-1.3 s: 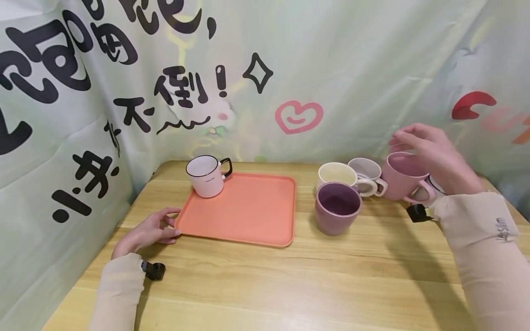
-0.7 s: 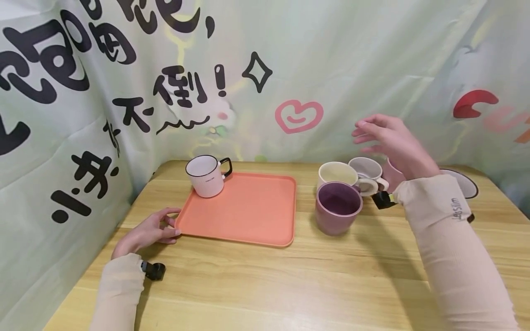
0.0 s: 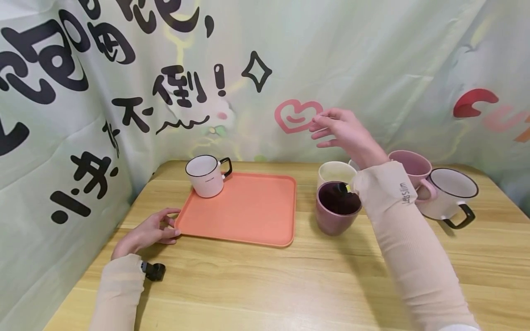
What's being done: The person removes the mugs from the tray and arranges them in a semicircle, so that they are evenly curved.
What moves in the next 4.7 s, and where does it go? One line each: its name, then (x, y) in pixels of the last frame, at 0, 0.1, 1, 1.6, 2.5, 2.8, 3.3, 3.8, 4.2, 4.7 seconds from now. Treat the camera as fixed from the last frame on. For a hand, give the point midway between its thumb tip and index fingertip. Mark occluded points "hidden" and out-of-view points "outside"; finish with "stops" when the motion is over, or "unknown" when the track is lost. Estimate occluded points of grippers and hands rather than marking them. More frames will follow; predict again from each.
white mug with black rim and handle: (205, 177) (205, 177) (205, 177) (205, 177) (205, 177) (205, 177) (205, 177) (208, 179) (211, 180) (218, 175)
right hand: (318, 120) (313, 121) (271, 137) (253, 153) (239, 154) (246, 150) (248, 150) (243, 158) (229, 177) (235, 173)

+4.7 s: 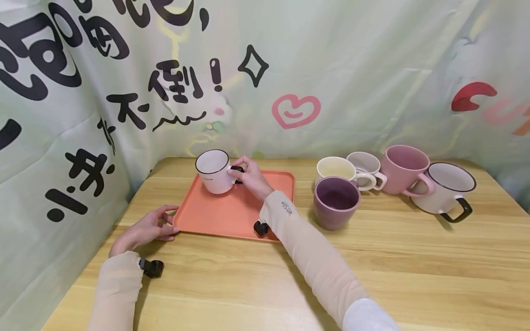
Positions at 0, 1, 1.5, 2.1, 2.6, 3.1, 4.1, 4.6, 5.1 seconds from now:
white mug with black rim and handle: (215, 172) (226, 155) (244, 145) (261, 140) (281, 131) (300, 131) (343, 136) (373, 138) (393, 145)
right hand: (232, 170) (246, 155) (263, 146) (282, 141) (306, 134) (327, 134) (374, 142) (405, 147) (428, 156)

